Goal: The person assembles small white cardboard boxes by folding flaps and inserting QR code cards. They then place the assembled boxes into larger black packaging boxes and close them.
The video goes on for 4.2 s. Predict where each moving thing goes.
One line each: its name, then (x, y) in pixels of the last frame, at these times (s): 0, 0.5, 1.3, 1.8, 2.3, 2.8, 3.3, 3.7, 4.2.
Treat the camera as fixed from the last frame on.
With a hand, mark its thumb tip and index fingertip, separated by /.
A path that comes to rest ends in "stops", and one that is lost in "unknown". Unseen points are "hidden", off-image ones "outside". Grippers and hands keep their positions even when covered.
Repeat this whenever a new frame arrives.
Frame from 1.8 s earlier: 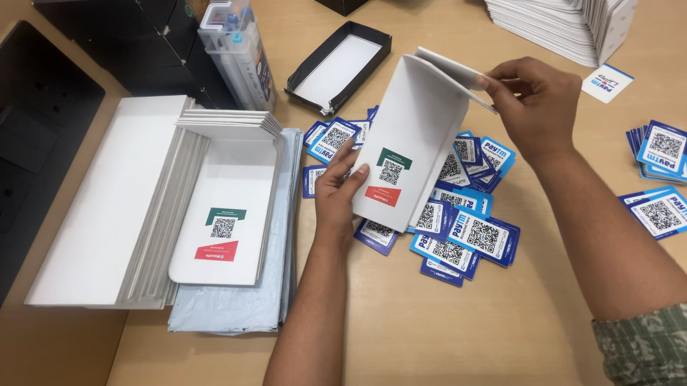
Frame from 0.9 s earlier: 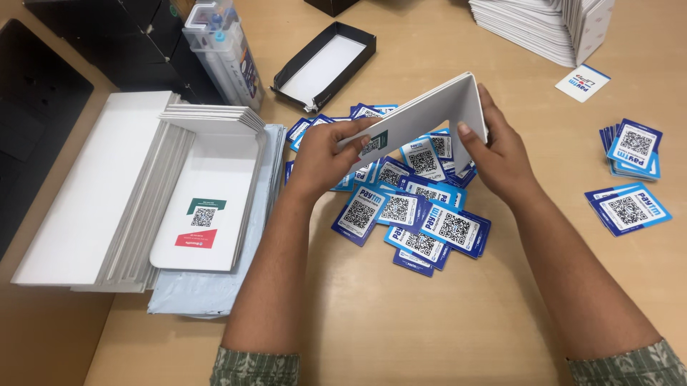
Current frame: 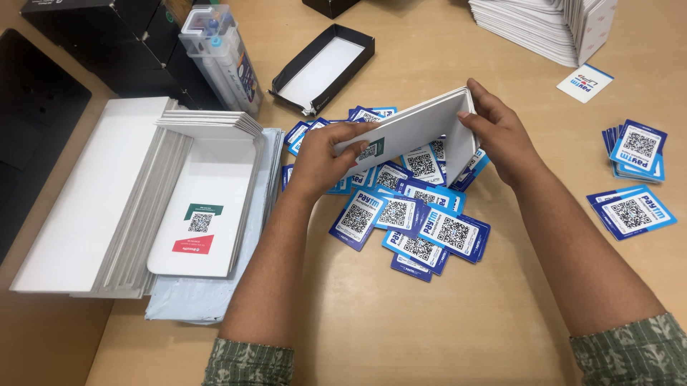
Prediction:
white folded QR-code stand cards: (413, 131) (414, 131) (387, 141) (314, 201) (223, 227) (218, 213) (212, 206) (199, 205) (199, 205)
left hand: (367, 146)/(376, 125) (371, 142)/(370, 103) (379, 185)/(370, 127) (357, 223)/(348, 141) (258, 234)/(215, 163) (257, 204)/(209, 163) (275, 193)/(239, 196) (334, 125)/(313, 104) (298, 86)/(267, 95)
right hand: (463, 117)/(470, 84) (468, 110)/(470, 87) (437, 96)/(440, 82) (347, 117)/(346, 100) (294, 179)/(292, 163) (267, 241)/(261, 198) (317, 230)/(313, 189) (362, 214)/(368, 180) (367, 206)/(372, 172)

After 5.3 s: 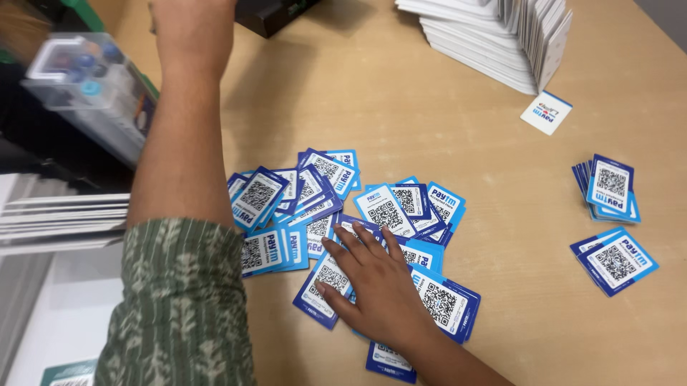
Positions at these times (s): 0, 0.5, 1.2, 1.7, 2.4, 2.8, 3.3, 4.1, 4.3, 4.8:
black box tray with white interior: hidden (263, 15) (314, 132) (331, 146) (456, 212) (370, 269) (409, 325) (400, 298) stops
left hand: (210, 4)/outside (235, 10)/(238, 4) (242, 94)/(291, 60) (287, 195)/(261, 155) (362, 242)/(337, 206) (305, 195)/(313, 171) (426, 227)/(425, 209) (398, 204)/(400, 192) (396, 199)/(397, 189) (391, 200)/(389, 188)
right hand: (322, 287)/(327, 241) (321, 288)/(327, 242) (323, 301)/(330, 252) (414, 250)/(410, 201) (450, 236)/(432, 196) (510, 222)/(390, 207) (472, 210)/(408, 211) (440, 200)/(428, 197) (429, 206)/(430, 191) (424, 206)/(414, 194)

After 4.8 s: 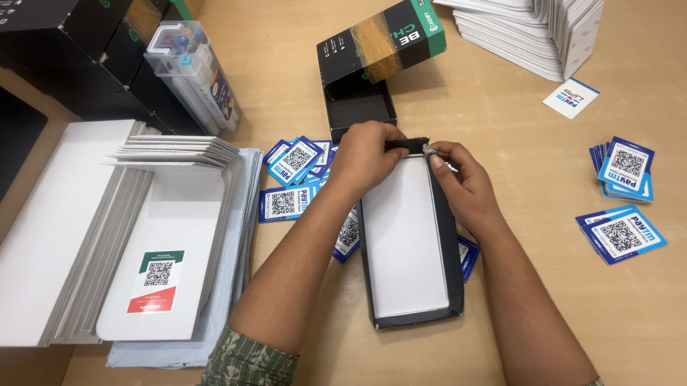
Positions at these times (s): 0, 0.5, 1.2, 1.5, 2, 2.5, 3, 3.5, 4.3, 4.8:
black box tray with white interior: (408, 236) (419, 239) (403, 232) (404, 224) (402, 225) (404, 224) (404, 224) (403, 222) (406, 215) (426, 217)
left hand: (405, 151)/(405, 142) (414, 156)/(419, 146) (421, 157)/(411, 127) (391, 158)/(378, 133) (381, 157)/(381, 144) (385, 145)/(378, 145) (388, 147)/(388, 136) (387, 156)/(397, 135) (391, 153)/(397, 128) (393, 149)/(394, 140)
right hand: (434, 159)/(428, 152) (438, 154)/(425, 151) (452, 151)/(441, 148) (461, 149)/(450, 146) (459, 150)/(448, 147) (459, 149)/(448, 146) (462, 151)/(450, 149) (461, 150)/(450, 147) (470, 146)/(458, 143) (486, 149)/(456, 134)

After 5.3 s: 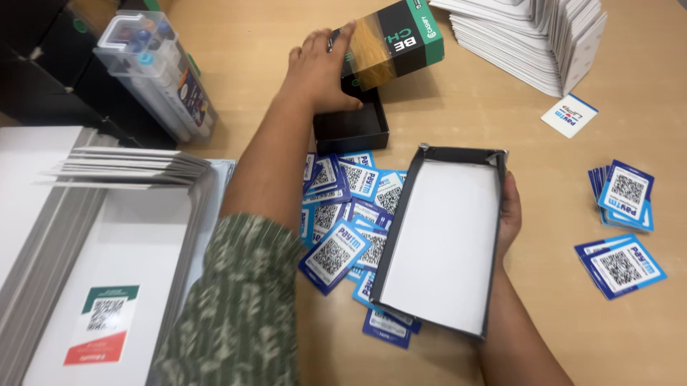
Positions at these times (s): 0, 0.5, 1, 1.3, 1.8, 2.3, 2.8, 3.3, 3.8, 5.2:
black box tray with white interior: (442, 241) (441, 245) (428, 250) (435, 240) (438, 255) (431, 235) (402, 245) (406, 242) (403, 239) (458, 240)
black and green box with brown tape: (376, 48) (376, 45) (377, 41) (424, 90) (424, 178) (362, 158) (295, 108) (251, 91) (263, 92) (261, 118)
black and green Cashify box lid: (351, 120) (351, 120) (351, 120) (351, 120) (351, 120) (351, 120) (351, 120) (351, 120) (351, 120) (428, 213)
left hand: (359, 106)/(349, 22) (354, 99)/(355, 23) (361, 87)/(373, 8) (408, 124)/(411, 52) (427, 196)/(405, 128) (346, 149)/(356, 164) (282, 104)/(300, 118) (267, 120)/(234, 71) (302, 93)/(270, 81) (462, 286)/(457, 200)
right hand: (512, 179)/(490, 170) (507, 182)/(490, 174) (498, 180)/(480, 172) (504, 177)/(472, 162) (505, 181)/(473, 160) (507, 178)/(470, 162) (452, 180)/(466, 165) (458, 179)/(469, 169) (458, 176)/(467, 169) (500, 177)/(511, 167)

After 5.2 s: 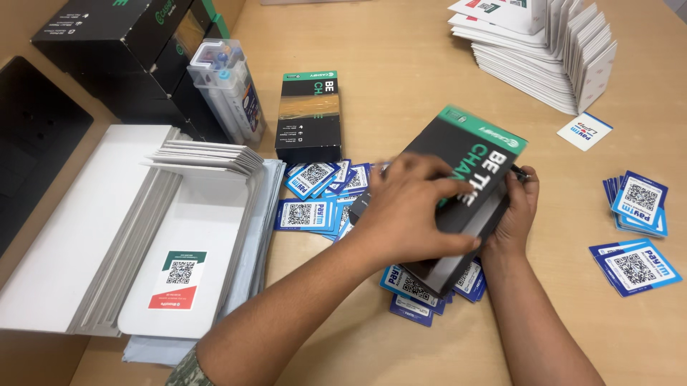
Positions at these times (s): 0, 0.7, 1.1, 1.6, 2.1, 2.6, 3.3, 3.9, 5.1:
black box tray with white interior: (472, 231) (445, 284) (474, 244) (465, 247) (469, 267) (497, 245) (500, 197) (517, 202) (463, 126)
black and green Cashify box lid: (442, 193) (456, 201) (454, 190) (455, 186) (462, 197) (481, 197) (468, 159) (485, 159) (427, 126)
left hand: (469, 251)/(467, 181) (457, 264)/(459, 187) (453, 239)/(446, 167) (445, 224)/(440, 159) (458, 233)/(455, 170) (471, 249)/(455, 180) (457, 198)/(440, 153) (480, 208)/(447, 153) (420, 131)/(426, 118)
right hand: (511, 174)/(521, 166) (545, 175)/(511, 158) (526, 163)/(493, 143) (519, 161)/(488, 142) (527, 164)/(492, 144) (544, 159)/(514, 148) (511, 153)/(477, 141) (524, 151)/(487, 137) (454, 189)/(491, 128)

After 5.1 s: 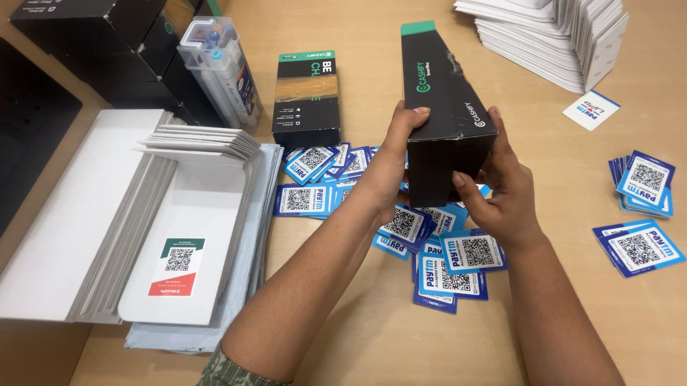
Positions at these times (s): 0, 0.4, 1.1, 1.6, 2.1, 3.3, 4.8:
black box tray with white interior: (467, 107) (476, 108) (464, 101) (456, 105) (486, 178) hidden hidden
black and green Cashify box lid: (429, 107) (435, 95) (427, 95) (419, 90) (476, 123) (480, 133) (319, 58)
left hand: (423, 112)/(428, 100) (430, 118)/(412, 93) (428, 121)/(421, 90) (420, 117)/(400, 88) (448, 182)/(441, 122) (465, 194)/(449, 134) (305, 79)/(281, 65)
right hand: (456, 173)/(496, 109) (476, 165)/(496, 107) (463, 159)/(469, 133) (462, 154)/(471, 113) (514, 137)/(478, 120) (517, 153)/(487, 132) (354, 84)/(352, 92)

